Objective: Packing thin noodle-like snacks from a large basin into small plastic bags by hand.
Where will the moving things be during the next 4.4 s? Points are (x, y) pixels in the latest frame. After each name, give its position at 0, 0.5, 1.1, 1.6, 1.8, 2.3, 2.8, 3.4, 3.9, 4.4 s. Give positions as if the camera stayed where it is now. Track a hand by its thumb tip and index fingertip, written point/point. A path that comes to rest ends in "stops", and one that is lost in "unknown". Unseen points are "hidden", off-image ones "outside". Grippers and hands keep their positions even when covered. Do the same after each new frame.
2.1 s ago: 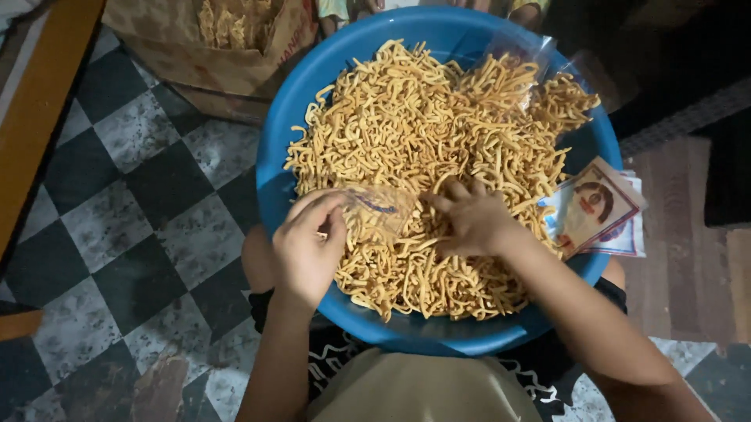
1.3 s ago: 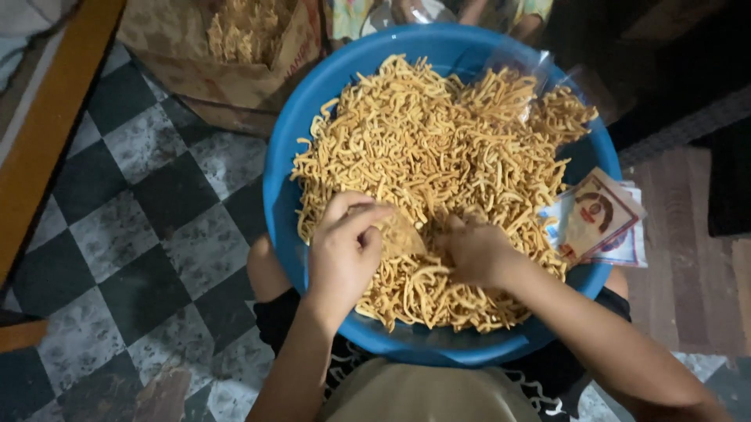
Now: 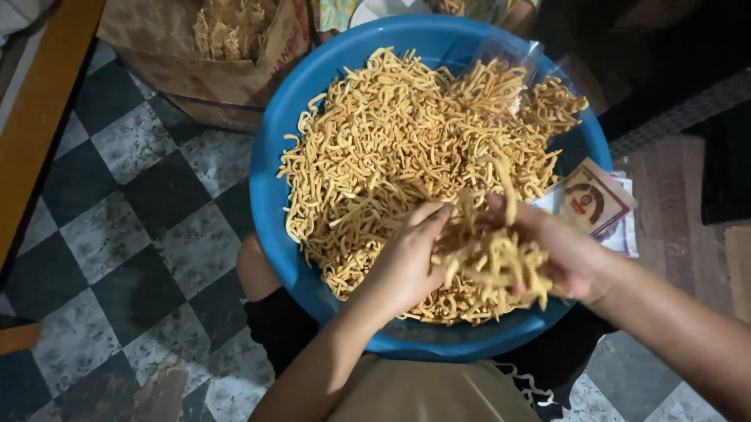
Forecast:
small clear printed plastic bag: (455, 244) (462, 236) (431, 235) (409, 234) (410, 236) (409, 240) (430, 259) (447, 258) (436, 252) (433, 256)
handful of noodle-like snacks: (499, 252) (486, 219) hidden hidden hidden hidden hidden hidden hidden hidden
handful of noodle-like snacks: hidden hidden hidden hidden hidden (442, 261) (460, 241) (455, 244) (438, 250) hidden
left hand: (444, 260)/(450, 212) (437, 243)/(437, 194) (415, 251)/(430, 208) (382, 248)/(399, 205) (384, 249)/(402, 207) (385, 252)/(400, 207) (420, 266)/(433, 216) (435, 268)/(434, 223) (438, 265)/(435, 218) (434, 261)/(429, 210)
right hand: (497, 191)/(477, 230) (527, 213)/(493, 189) (506, 250)/(507, 217) (434, 321)/(429, 244) (436, 324)/(414, 262) (456, 280)/(446, 256) (470, 274)/(443, 221) (492, 252)/(464, 212) (450, 273)/(441, 205) (445, 256)/(437, 248)

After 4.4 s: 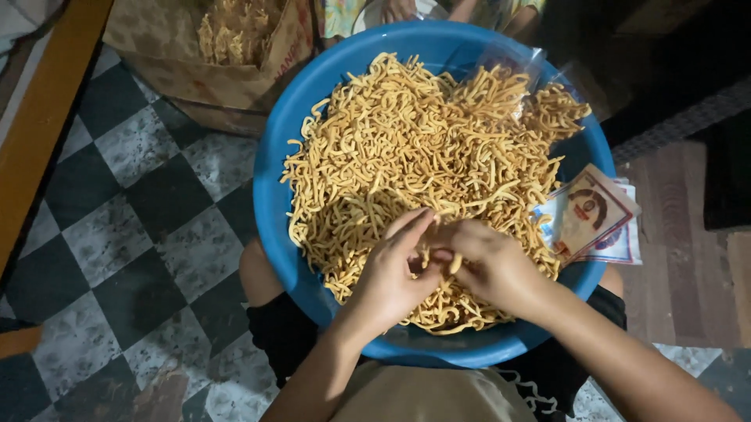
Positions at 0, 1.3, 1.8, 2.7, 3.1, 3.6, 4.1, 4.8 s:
small clear printed plastic bag: (434, 258) (437, 256) (425, 248) (412, 247) (404, 251) (401, 226) (430, 248) (390, 237)
left hand: (435, 263)/(430, 212) (429, 272)/(434, 223) (406, 259)/(424, 218) (389, 250)/(406, 215) (381, 244)/(407, 214) (388, 220)/(390, 186) (416, 232)/(449, 211) (382, 213)/(407, 198)
right hand: (447, 258)/(439, 250) (462, 251)/(454, 243) (449, 263)/(444, 241) (477, 239)/(474, 225) (428, 257)/(430, 245) (418, 233)/(429, 235) (466, 228)/(449, 207) (463, 192)/(453, 185)

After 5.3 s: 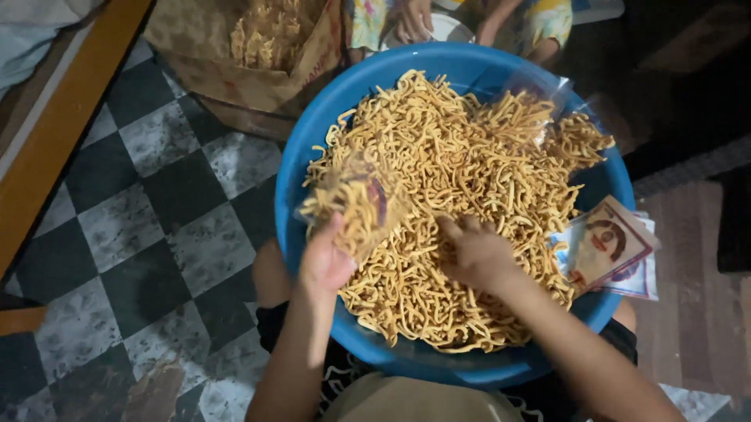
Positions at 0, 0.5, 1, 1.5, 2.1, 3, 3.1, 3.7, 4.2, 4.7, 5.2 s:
small clear printed plastic bag: (356, 211) (359, 216) (358, 215) (359, 214) (357, 218) (360, 218) (358, 219) (367, 219) (428, 228) (423, 235) (439, 253)
small bunch of noodle-like snacks: hidden hidden hidden (438, 252) (472, 250) (480, 211) (473, 211) (495, 177) (478, 180) (434, 209) hidden
left hand: (334, 202)/(355, 183) (337, 209)/(358, 195) (334, 214)/(351, 192) (329, 215)/(348, 192) (334, 220)/(356, 197) (333, 215)/(356, 194) (331, 217)/(355, 195) (340, 207)/(370, 186) (379, 207)/(420, 195) (382, 217)/(419, 201) (409, 255)/(451, 217)
right hand: (441, 273)/(438, 226) (469, 253)/(474, 227) (412, 270)/(429, 204) (436, 284)/(433, 239) (477, 251)/(467, 236) (469, 223)/(477, 206) (465, 221)/(473, 204) (493, 179)/(493, 176) (467, 159)/(470, 157) (487, 186)/(488, 165) (500, 237)/(487, 167)

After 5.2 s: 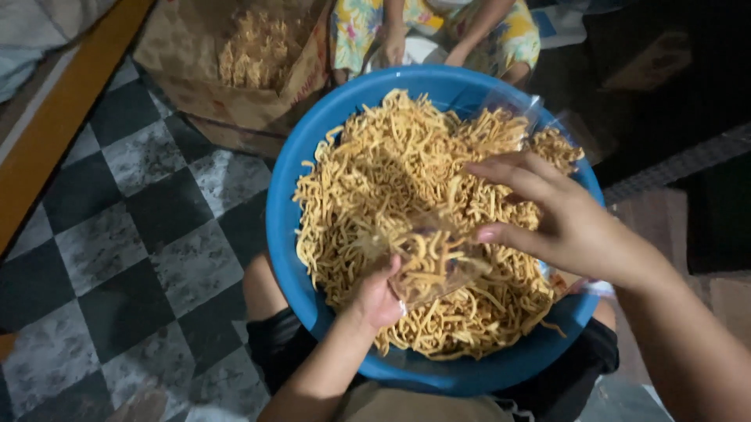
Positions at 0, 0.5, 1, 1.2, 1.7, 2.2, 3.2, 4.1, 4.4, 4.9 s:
small clear printed plastic bag: (429, 258) (441, 262) (435, 260) (445, 267) (453, 285) (467, 288) (478, 106) (488, 114) stops
small clear printed plastic bag: hidden hidden hidden hidden hidden hidden hidden (590, 245) (585, 242) (473, 344)
left hand: (401, 260)/(439, 224) (413, 248)/(437, 245) (415, 239)/(436, 243) (421, 246)/(447, 242) (431, 279)/(467, 245) (462, 292)/(483, 253) (444, 282)/(453, 261) (453, 284)/(461, 271) (473, 296)/(476, 267) (459, 299)/(467, 295)
right hand: (485, 239)/(472, 174) (486, 226)/(482, 222) (482, 246)/(478, 240) (484, 246)/(475, 232) (490, 274)/(464, 248) (503, 307)/(490, 300) (482, 88)/(500, 82) (619, 220)/(622, 219) (603, 228)/(597, 209) (491, 316)/(481, 299)

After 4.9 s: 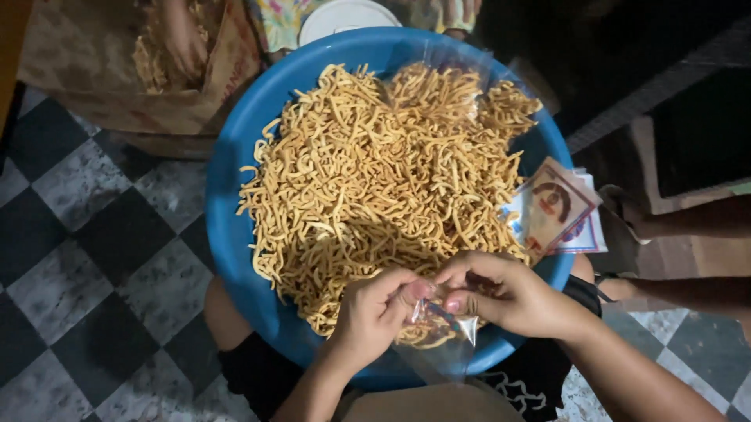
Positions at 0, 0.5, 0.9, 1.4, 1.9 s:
small clear printed plastic bag: (439, 335) (373, 248) (340, 244) (342, 275) (342, 268)
left hand: (419, 292)/(426, 286) (348, 272)/(355, 269) (305, 258)/(312, 248) (309, 275)/(330, 254) (302, 272)/(325, 245)
right hand: (454, 303)/(440, 288) (446, 203)/(459, 164) (438, 206)/(446, 150) (431, 209)/(435, 160) (450, 209)/(442, 181)

